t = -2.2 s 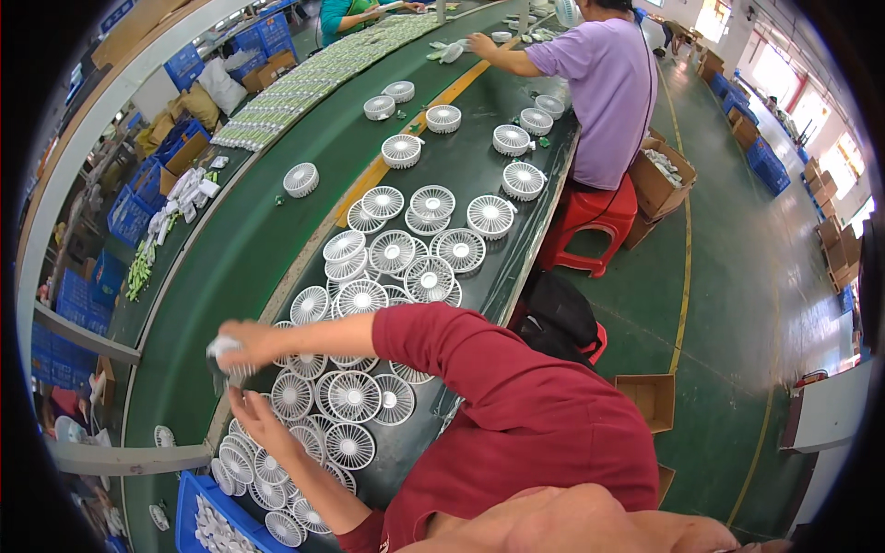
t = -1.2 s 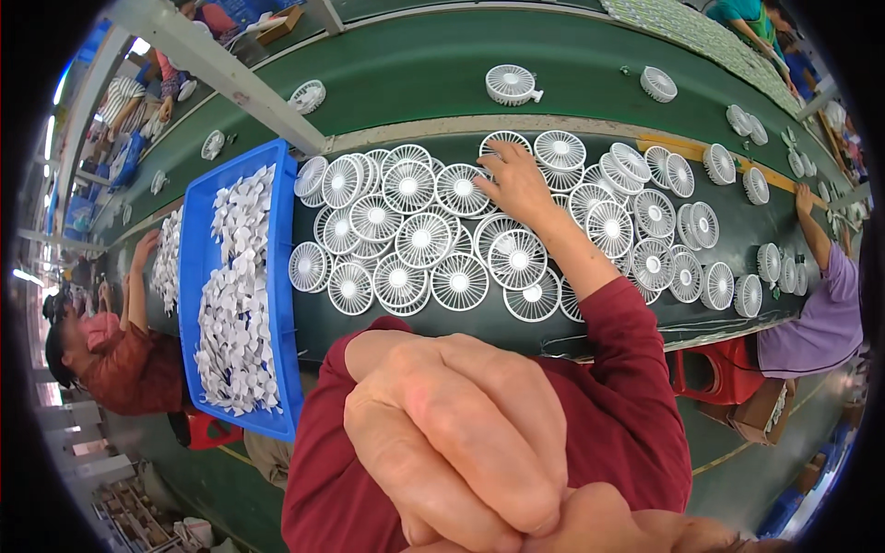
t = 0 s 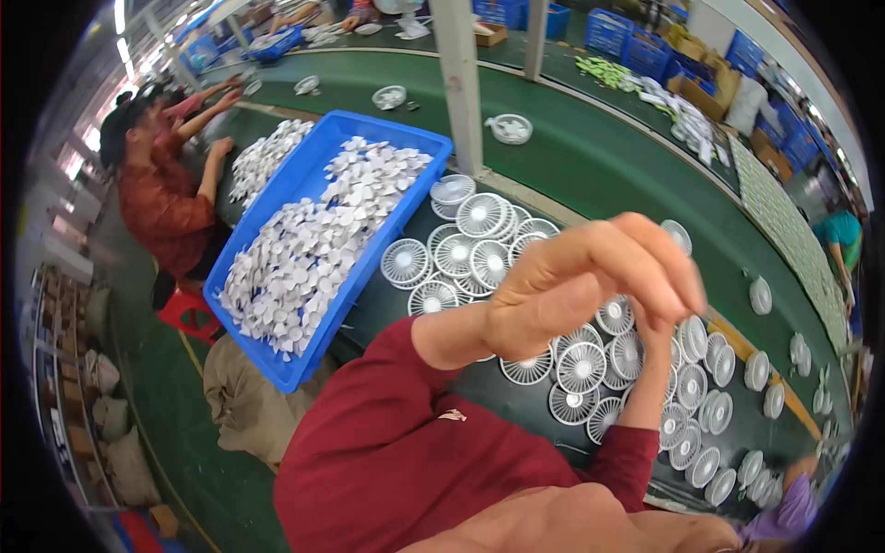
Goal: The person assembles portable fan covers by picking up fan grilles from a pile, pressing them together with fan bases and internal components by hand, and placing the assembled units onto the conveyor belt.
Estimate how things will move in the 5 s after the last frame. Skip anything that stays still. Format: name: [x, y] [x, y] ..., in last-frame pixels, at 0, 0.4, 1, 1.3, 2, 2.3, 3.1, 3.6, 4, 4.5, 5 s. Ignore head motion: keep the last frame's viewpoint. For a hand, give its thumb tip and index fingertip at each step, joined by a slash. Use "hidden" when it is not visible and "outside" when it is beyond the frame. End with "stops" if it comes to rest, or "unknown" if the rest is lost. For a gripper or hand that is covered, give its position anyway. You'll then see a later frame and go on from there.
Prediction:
white fan base with blades: [510, 129] [510, 129] [510, 129] [510, 129] [571, 155] [584, 174] [665, 308] [672, 299] [646, 281] [682, 248] [682, 248]
white round fan grille: [653, 302] [653, 302] [653, 302] [653, 302] [653, 302] [674, 307] [689, 317] [691, 309] [656, 285] [683, 245] [683, 245]
left hand: [584, 289]/[654, 312] [680, 415]/[807, 442] [644, 552]/[708, 534] [658, 421]/[671, 422] [567, 169]/[557, 171] [559, 171]/[554, 162] [604, 243]/[626, 255] [602, 263]/[603, 236] [598, 257]/[598, 225] [564, 342]/[581, 313] [575, 364]/[590, 331]
right hand: [630, 299]/[646, 280] [636, 305]/[648, 285] [638, 302]/[652, 284] [624, 309]/[643, 286] [624, 308]/[647, 291] [629, 304]/[649, 289] [635, 280]/[643, 268] [605, 283]/[623, 242] [597, 257]/[603, 236] [668, 277]/[691, 261] [700, 355]/[721, 341]

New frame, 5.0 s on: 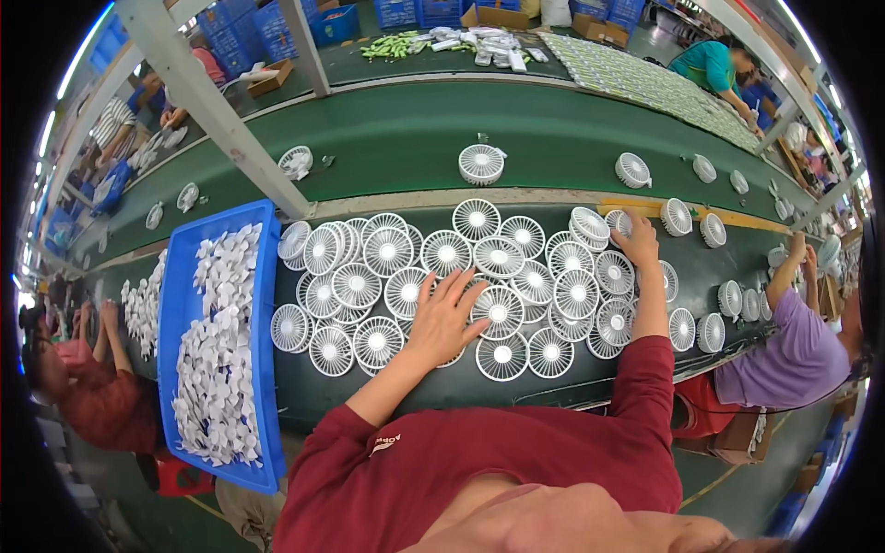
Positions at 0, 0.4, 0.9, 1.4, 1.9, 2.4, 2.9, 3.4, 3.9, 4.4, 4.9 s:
white fan base with blades: [295, 162] [295, 162] [295, 162] [318, 150] [337, 177] [382, 241] [472, 262] [505, 254] [690, 229] stops
white round fan grille: [619, 227] [618, 227] [565, 212] [566, 218] [505, 228] [431, 237] [457, 257] [466, 247] [607, 188] stops
white round fan grille: hidden hidden hidden hidden hidden hidden hidden hidden [618, 234] [638, 268] [644, 261]
left hand: [484, 321]/[479, 285] [483, 314]/[482, 277] [398, 216]/[387, 185] [342, 162]/[348, 145] [340, 164]/[336, 162] [393, 210]/[426, 195] [407, 232]/[435, 223] [389, 232]/[408, 218] [473, 291]/[477, 269] stops
right hand: [611, 235]/[624, 210] [605, 235]/[621, 205] [560, 229]/[566, 194] [564, 234]/[569, 197] [516, 244]/[512, 198] [454, 254]/[453, 194] [425, 292]/[421, 231] [412, 262]/[415, 216] [557, 206]/[576, 174] [620, 278]/[649, 251] [631, 264]/[646, 245]

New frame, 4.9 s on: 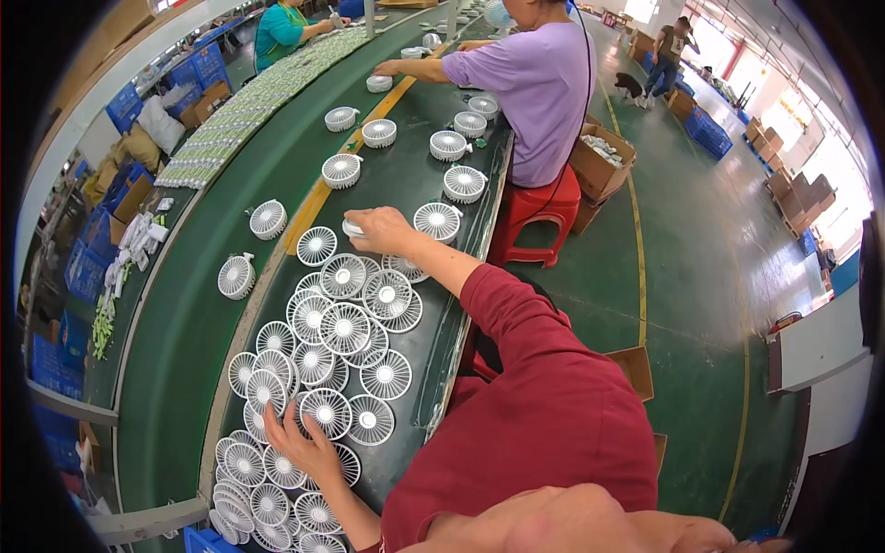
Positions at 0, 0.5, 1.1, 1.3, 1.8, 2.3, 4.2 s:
white round fan grille: [357, 228] [352, 205] [363, 227] [407, 209] [425, 225] [413, 238] [403, 327]
white round fan grille: hidden [345, 219] [298, 282] stops
right hand: [354, 242]/[345, 217] [343, 213]/[351, 207] [349, 223]/[355, 217] [393, 203]/[399, 196] [418, 217]/[428, 204] [407, 230]/[416, 217] [387, 315]/[392, 310]

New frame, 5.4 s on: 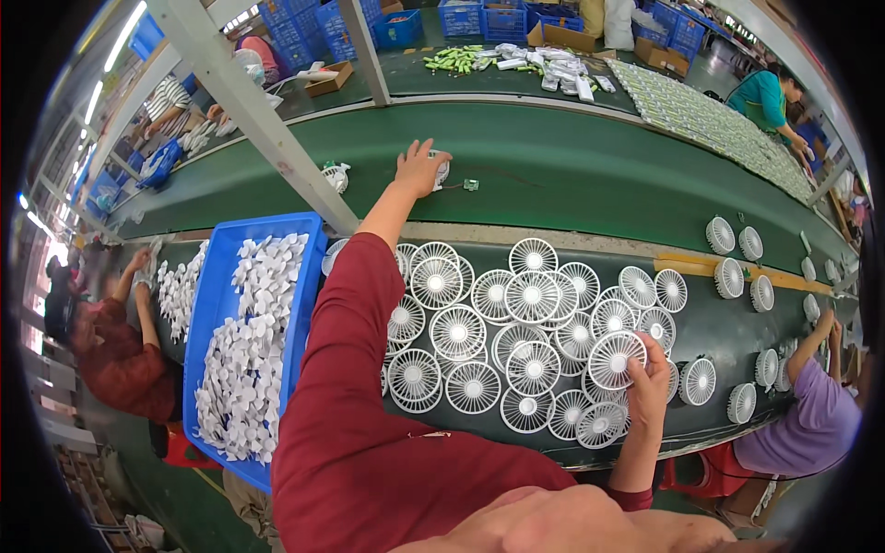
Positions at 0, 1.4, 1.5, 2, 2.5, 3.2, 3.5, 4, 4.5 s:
white round fan grille: [617, 359] [460, 308] [447, 315] [464, 304] [561, 336] [641, 279] stops
white fan base with blades: [437, 171] [441, 316] [430, 322] [447, 307] [546, 328] [643, 285] stops
left hand: [427, 175]/[441, 159] [480, 244]/[493, 239] [474, 250]/[486, 244] [489, 275]/[484, 253] [441, 262]/[441, 245] [504, 272]/[506, 252] stops
right hand: [626, 360]/[633, 333] [503, 305]/[520, 233] [502, 293]/[515, 231] [519, 258]/[506, 257] [455, 281]/[468, 235] [583, 247]/[603, 227] [599, 264]/[622, 253] stops

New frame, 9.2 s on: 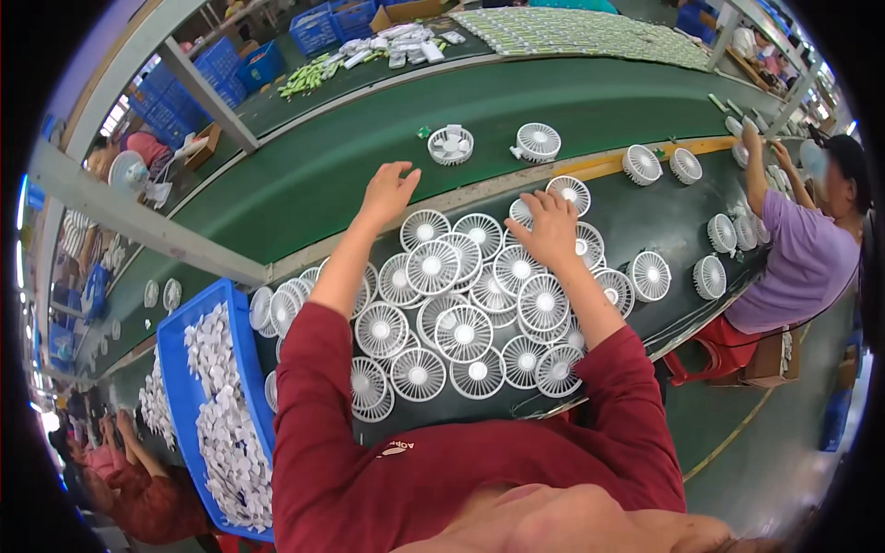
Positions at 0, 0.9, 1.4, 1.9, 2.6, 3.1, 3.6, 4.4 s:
white round fan grille: [526, 214] [501, 205] [410, 272] [347, 261] [504, 133] stops
white fan base with blades: [449, 144] [424, 211] [402, 280] [338, 266] [503, 137] stops
white assembled fan head: [649, 275] [649, 275] [649, 275] [649, 275] [649, 275] [649, 275] [696, 223] hidden
left hand: [416, 174]/[406, 167] [389, 189]/[405, 182] [358, 251]/[383, 235] [323, 274]/[325, 251] [426, 266]/[423, 248] [424, 265]/[423, 246] [432, 272]/[432, 251] [453, 336]/[437, 313]
right hand: [510, 223]/[525, 197] [471, 229]/[485, 173] [396, 321]/[377, 251] [350, 278]/[339, 232] [563, 162]/[570, 147] [643, 216]/[650, 195] [657, 213]/[667, 195] [533, 197]/[530, 165]

